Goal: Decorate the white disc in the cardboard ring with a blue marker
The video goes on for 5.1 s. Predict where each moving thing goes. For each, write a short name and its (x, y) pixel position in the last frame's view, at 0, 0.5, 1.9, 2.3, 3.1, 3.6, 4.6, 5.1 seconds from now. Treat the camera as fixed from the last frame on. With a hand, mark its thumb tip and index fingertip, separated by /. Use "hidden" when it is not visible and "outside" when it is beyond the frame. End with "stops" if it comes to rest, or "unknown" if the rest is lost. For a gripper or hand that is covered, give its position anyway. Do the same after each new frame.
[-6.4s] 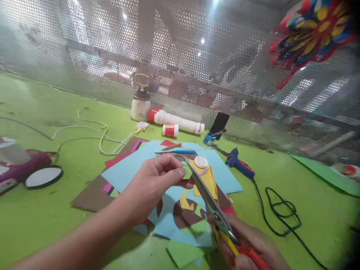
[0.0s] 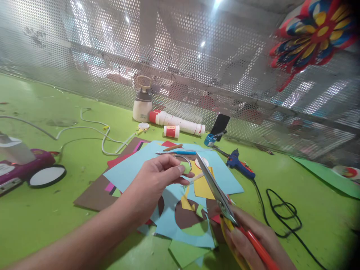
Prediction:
scissors with red and yellow handles: (226, 208) (241, 192) (240, 198) stops
small green paper cutout: (186, 168) (195, 173) (206, 193) (203, 191) (200, 196) (202, 199) (204, 193) (205, 194)
left hand: (188, 165)/(184, 173) (197, 173)/(196, 178) (201, 182)/(204, 190) (206, 191)/(198, 192) (196, 177)/(198, 190) (201, 197)/(200, 195) (207, 197)/(199, 201) (205, 196)/(198, 199)
right hand: (226, 227)/(211, 212) (234, 194)/(234, 190) (207, 202)/(210, 201) (210, 192)/(210, 194) (203, 201)/(203, 205) (205, 207)/(204, 210) (213, 193)/(209, 200) (209, 197)/(208, 201)

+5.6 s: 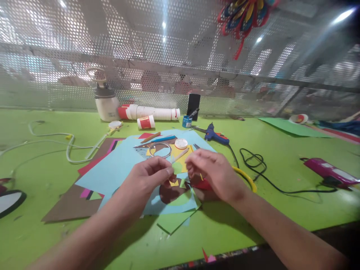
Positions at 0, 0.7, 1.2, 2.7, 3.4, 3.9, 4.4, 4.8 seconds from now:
small green paper cutout: (177, 168) (185, 163) (184, 167) (181, 164) (183, 165) (183, 168) stops
left hand: (177, 168)/(172, 174) (186, 165)/(181, 171) (183, 168)/(177, 175) (183, 166)/(176, 172) (185, 169)/(179, 173) (186, 171)/(177, 177) (188, 172)/(179, 176) (185, 169)/(179, 177)
right hand: (192, 155)/(192, 163) (191, 164)/(192, 167) (187, 170)/(188, 171) (206, 146)/(203, 153) (182, 170)/(187, 175) (187, 165)/(188, 170) (184, 167)/(187, 173) (183, 170)/(187, 173)

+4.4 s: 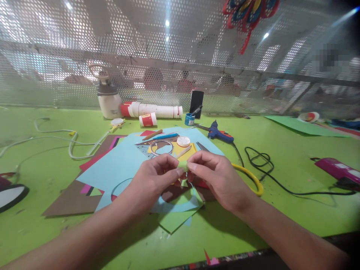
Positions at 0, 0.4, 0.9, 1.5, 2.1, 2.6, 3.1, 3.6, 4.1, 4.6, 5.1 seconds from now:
small green paper cutout: (183, 166) (183, 166) (182, 164) (183, 167) (176, 162) (180, 163) (184, 165) stops
left hand: (190, 170)/(181, 174) (187, 166)/(181, 175) (186, 166)/(178, 169) (187, 168)/(178, 175) (181, 164)/(174, 167) (184, 165)/(175, 170) (187, 166)/(178, 171) stops
right hand: (186, 165)/(189, 171) (185, 167)/(189, 171) (185, 166)/(188, 169) (185, 164)/(186, 170) (185, 191)/(207, 207) (192, 160)/(193, 166) (188, 162)/(191, 168) (185, 166)/(191, 171) (184, 168)/(190, 173) (183, 169)/(188, 172) (181, 168)/(187, 173)

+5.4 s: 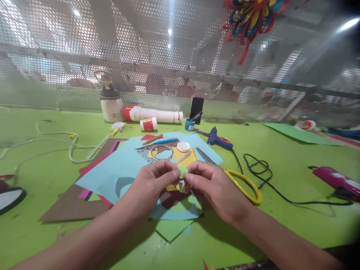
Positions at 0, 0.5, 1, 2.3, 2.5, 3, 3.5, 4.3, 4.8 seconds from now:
small green paper cutout: (183, 171) (184, 171) (183, 172) (189, 177) (188, 183) (183, 185) (184, 189) (184, 185) (184, 185)
left hand: (186, 170)/(178, 175) (183, 167)/(178, 174) (186, 173)/(178, 179) (163, 193)/(160, 199) (168, 191)/(163, 198) (185, 188)/(180, 193) (186, 190)/(181, 197) (185, 188)/(180, 192) (184, 189)/(179, 193)
right hand: (183, 175)/(186, 181) (184, 177)/(189, 181) (184, 173)/(188, 178) (189, 178)/(194, 179) (189, 185)/(194, 186) (183, 188)/(189, 189) (187, 185)/(192, 188) (188, 183)/(193, 188) (191, 177)/(191, 188)

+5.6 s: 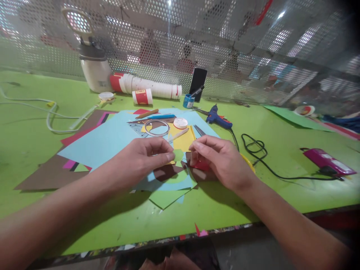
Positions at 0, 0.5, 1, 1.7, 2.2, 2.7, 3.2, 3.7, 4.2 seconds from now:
small green paper cutout: (178, 155) (180, 152) (179, 154) (180, 158) (189, 154) (186, 155) (183, 158) (185, 158) (190, 154)
white disc in cardboard ring: (181, 123) (181, 123) (181, 123) (181, 123) (181, 123) (181, 123) (181, 123) (176, 122) (171, 120)
left hand: (183, 153)/(173, 158) (181, 154)/(174, 159) (181, 155)/(175, 160) (181, 156)/(176, 160) (164, 149)/(163, 152) (148, 165)/(147, 157) (157, 126)/(155, 121) unknown
right hand: (192, 144)/(191, 152) (178, 160)/(185, 162) (181, 160)/(185, 163) (182, 157)/(186, 162) (190, 151)/(193, 157) (185, 155)/(190, 160) (181, 152)/(179, 152) (184, 158)/(189, 161) (190, 152)/(194, 158)

